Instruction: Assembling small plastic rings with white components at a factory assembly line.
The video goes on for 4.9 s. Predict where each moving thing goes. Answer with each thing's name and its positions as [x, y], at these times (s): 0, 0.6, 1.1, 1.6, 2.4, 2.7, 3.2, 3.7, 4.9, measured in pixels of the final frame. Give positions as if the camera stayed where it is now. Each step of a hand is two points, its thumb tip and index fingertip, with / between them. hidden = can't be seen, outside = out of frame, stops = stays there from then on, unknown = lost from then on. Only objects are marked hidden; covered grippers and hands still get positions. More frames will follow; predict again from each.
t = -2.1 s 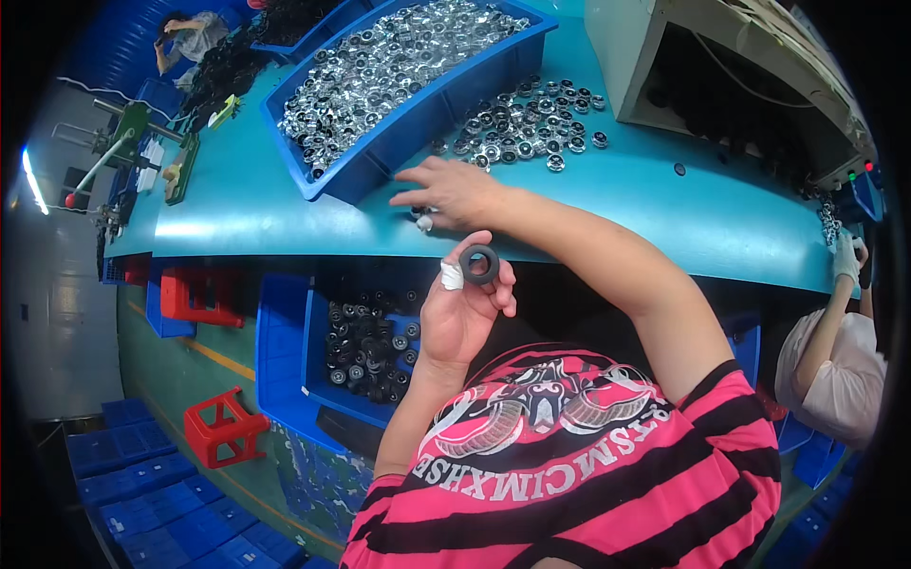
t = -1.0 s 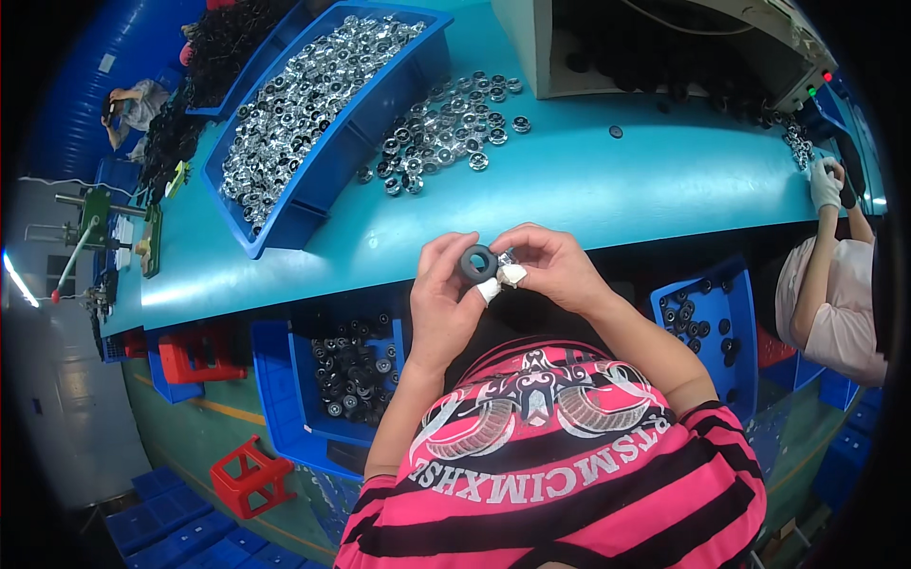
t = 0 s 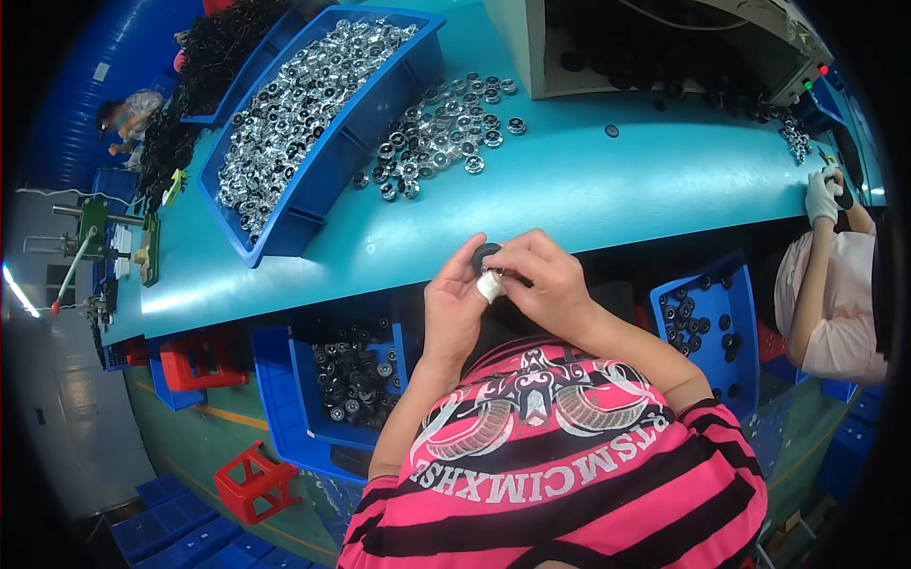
black rubber tire ring: [485, 259] [484, 268] [481, 268] [486, 255] [436, 304] [357, 381] hidden hidden hidden
chrome wheel hub: [492, 269] [484, 272] [480, 274] [488, 255] [439, 306] hidden hidden hidden hidden
left hand: [495, 276]/[482, 237] [489, 274]/[479, 243] [480, 268]/[477, 244] [498, 277]/[475, 231] [437, 326]/[421, 285] [362, 389]/[346, 360] [422, 355]/[417, 325] [438, 346]/[436, 316] [482, 281]/[481, 251]
right hand: [505, 276]/[496, 262] [501, 287]/[487, 252] [501, 282]/[485, 253] [508, 264]/[491, 236] [533, 210]/[522, 193] [570, 72]/[565, 61] [523, 35]/[519, 7] [527, 50]/[516, 15] [555, 189]/[547, 148]

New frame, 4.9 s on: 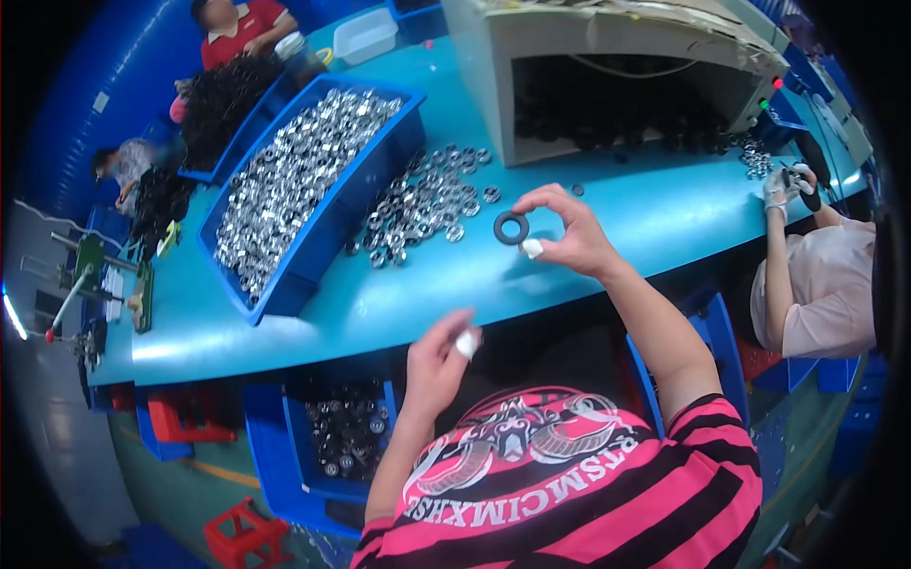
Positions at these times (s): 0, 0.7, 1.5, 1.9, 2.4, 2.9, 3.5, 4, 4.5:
black rubber tire ring: [511, 228] [458, 311] [451, 317] stops
chrome wheel hub: [491, 195] [491, 195] [496, 265] [485, 298] [482, 302] [481, 304] [486, 303] [487, 302] [484, 310]
left hand: [466, 338]/[464, 311] [437, 317]/[447, 286] [418, 325]/[439, 306] [415, 319]/[445, 312] [418, 317]/[440, 299] [420, 319]/[443, 294] [425, 325]/[439, 296] stops
right hand: [527, 251]/[519, 214] [504, 207]/[495, 184] [503, 277]/[496, 256] [490, 308]/[486, 289] [487, 311]/[481, 291] [489, 314]/[480, 294] [494, 317]/[486, 290] [492, 320]/[484, 291] [488, 329]/[485, 299]

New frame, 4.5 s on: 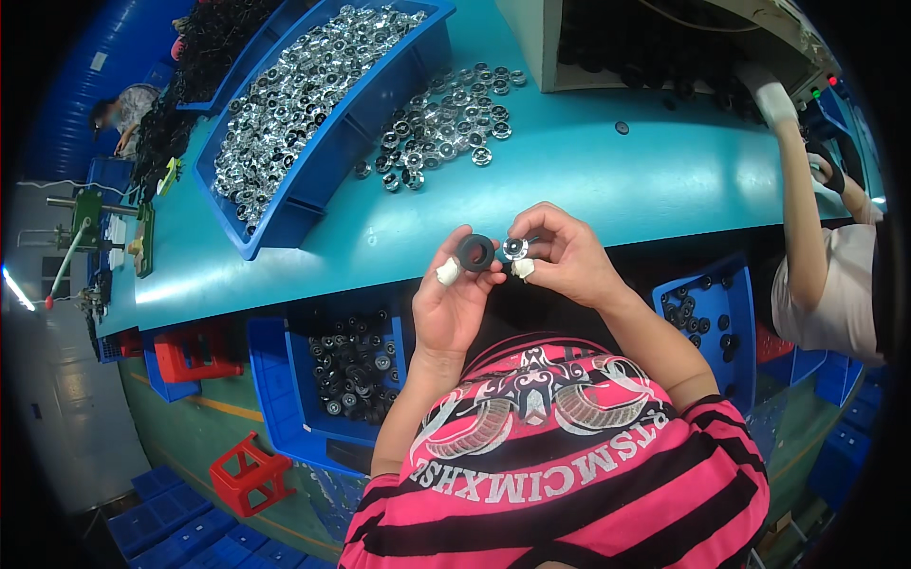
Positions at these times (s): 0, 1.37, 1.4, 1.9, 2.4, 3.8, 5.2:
chrome wheel hub: [515, 248] [509, 253] [510, 252] [504, 256] [497, 255] [484, 265] [482, 254]
left hand: [447, 262]/[467, 228] [466, 267]/[476, 230] [465, 266]/[476, 229] [462, 266]/[477, 229] [469, 270]/[478, 230] [484, 263]/[484, 242] [499, 271]/[476, 225]
right hand: [516, 270]/[515, 235] [515, 270]/[508, 239] [517, 269]/[510, 238] [510, 274]/[515, 251] [515, 274]/[518, 258] [504, 279]/[491, 258] [508, 266]/[494, 250]

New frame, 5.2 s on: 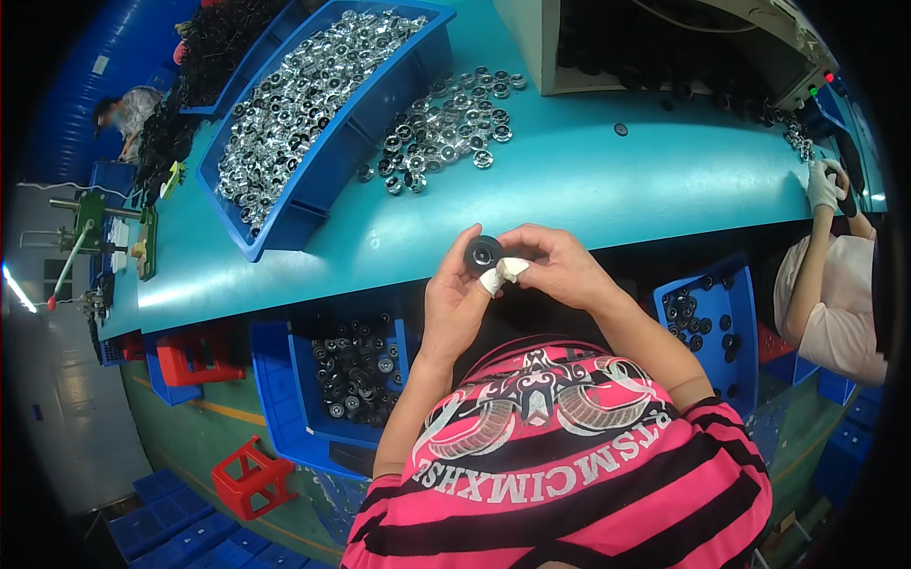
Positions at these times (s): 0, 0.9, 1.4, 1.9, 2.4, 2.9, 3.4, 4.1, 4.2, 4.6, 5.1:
black rubber tire ring: [483, 255] [482, 258] [481, 262] [395, 325] hidden hidden hidden hidden hidden hidden hidden
chrome wheel hub: [483, 256] [482, 258] [481, 264] [395, 325] hidden hidden hidden hidden hidden hidden hidden
black rubber tire ring: hidden hidden hidden hidden hidden [505, 247] [486, 262] [475, 264] stops
chrome wheel hub: [518, 81] [518, 81] [518, 81] [518, 81] [518, 81] [518, 81] [521, 101] [526, 133] [530, 153] [517, 247] [504, 262]
left hand: [499, 272]/[476, 227] [474, 263]/[475, 238] [487, 269]/[474, 244] [403, 345]/[389, 311] [446, 321]/[445, 292] [472, 233]/[501, 209] [447, 250]/[485, 224] [442, 265]/[466, 238] [435, 267]/[465, 245] [433, 258]/[473, 257] [443, 265]/[464, 259]
right hand: [509, 267]/[495, 251] [504, 270]/[488, 244] [506, 269]/[490, 248] [568, 162]/[560, 142] [571, 67]/[578, 50] [518, 263]/[506, 209] [529, 96]/[511, 70] [529, 147]/[528, 127] [533, 169]/[524, 146] [524, 257]/[509, 234] [508, 279]/[504, 249]

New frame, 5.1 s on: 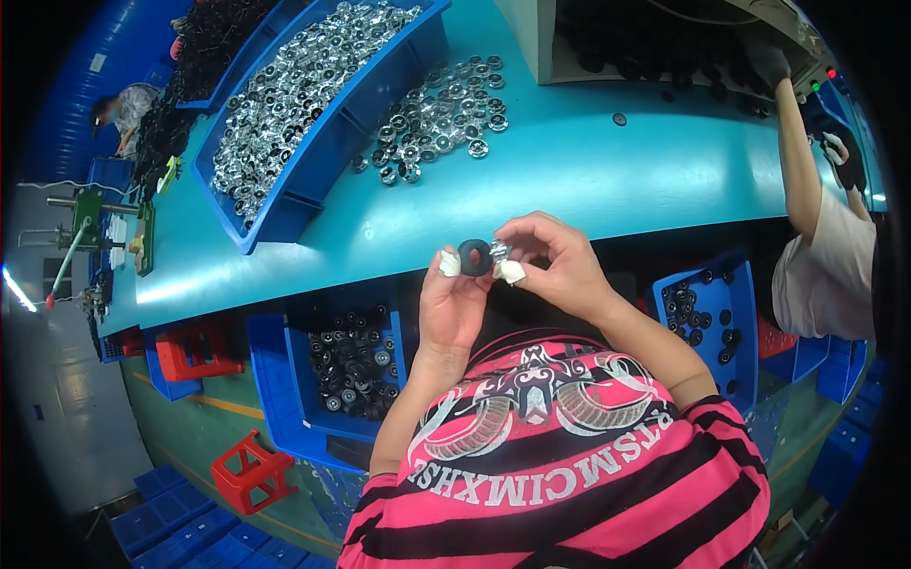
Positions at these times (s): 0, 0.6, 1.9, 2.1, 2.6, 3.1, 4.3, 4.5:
black rubber tire ring: [474, 257] [482, 252] [483, 251] [486, 241] [395, 316] hidden hidden hidden
chrome wheel hub: [500, 252] [493, 257] [488, 244] [488, 241] [398, 314] hidden hidden hidden
left hand: [438, 256]/[460, 250] [478, 261]/[479, 236] [485, 254]/[481, 225] [500, 262]/[481, 213] [409, 336]/[389, 302] [442, 327]/[438, 296] [440, 243]/[472, 218] [438, 243]/[472, 218]
right hand: [504, 270]/[500, 239] [508, 266]/[498, 244] [511, 261]/[489, 239] [513, 254]/[491, 230] [570, 120]/[566, 103] [563, 33]/[562, 22] [504, 136]/[493, 118] [512, 139]/[507, 124]

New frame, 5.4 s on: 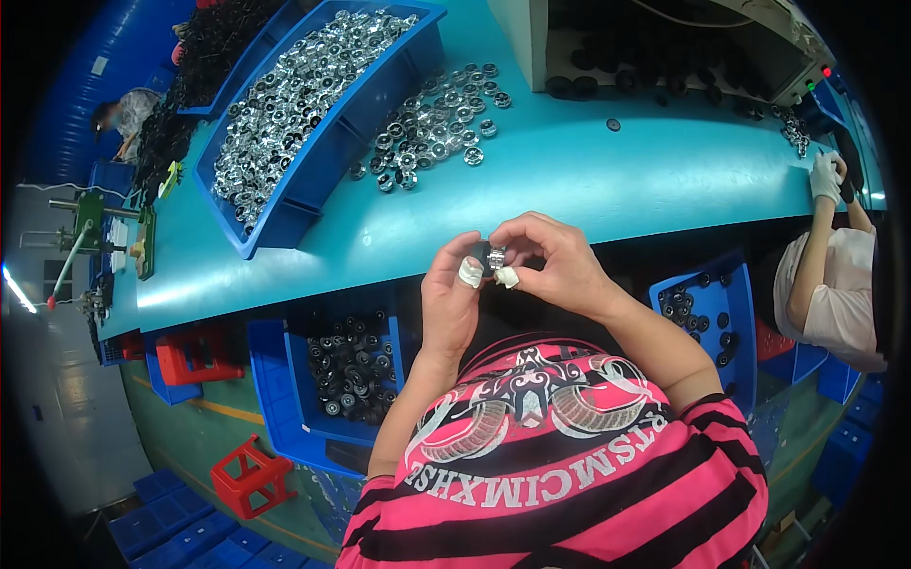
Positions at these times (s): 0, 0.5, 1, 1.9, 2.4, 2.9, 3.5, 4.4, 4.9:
black rubber tire ring: [480, 257] [481, 258] [470, 266] [477, 253] [491, 263] [476, 265] [481, 264] [459, 267] [447, 273]
chrome wheel hub: [495, 257] [494, 264] [468, 267] [478, 253] [477, 259] [476, 265] [481, 264] [459, 267] [449, 273]
black rubber tire ring: [558, 85] [558, 85] [558, 85] [558, 85] [558, 85] [558, 85] [558, 85] [557, 83] [555, 112]
left hand: [469, 259]/[476, 235] [478, 265]/[476, 238] [469, 264]/[471, 243] [490, 268]/[472, 224] [502, 286]/[480, 240] [481, 277]/[466, 245] [488, 282]/[472, 247] [477, 283]/[453, 242] [464, 289]/[442, 252]
right hand: [501, 274]/[497, 245] [509, 271]/[497, 251] [503, 271]/[491, 240] [501, 267]/[488, 245] [503, 261]/[480, 244] [496, 271]/[481, 252] [507, 256]/[486, 254] [563, 96]/[557, 73] [560, 121]/[550, 100]

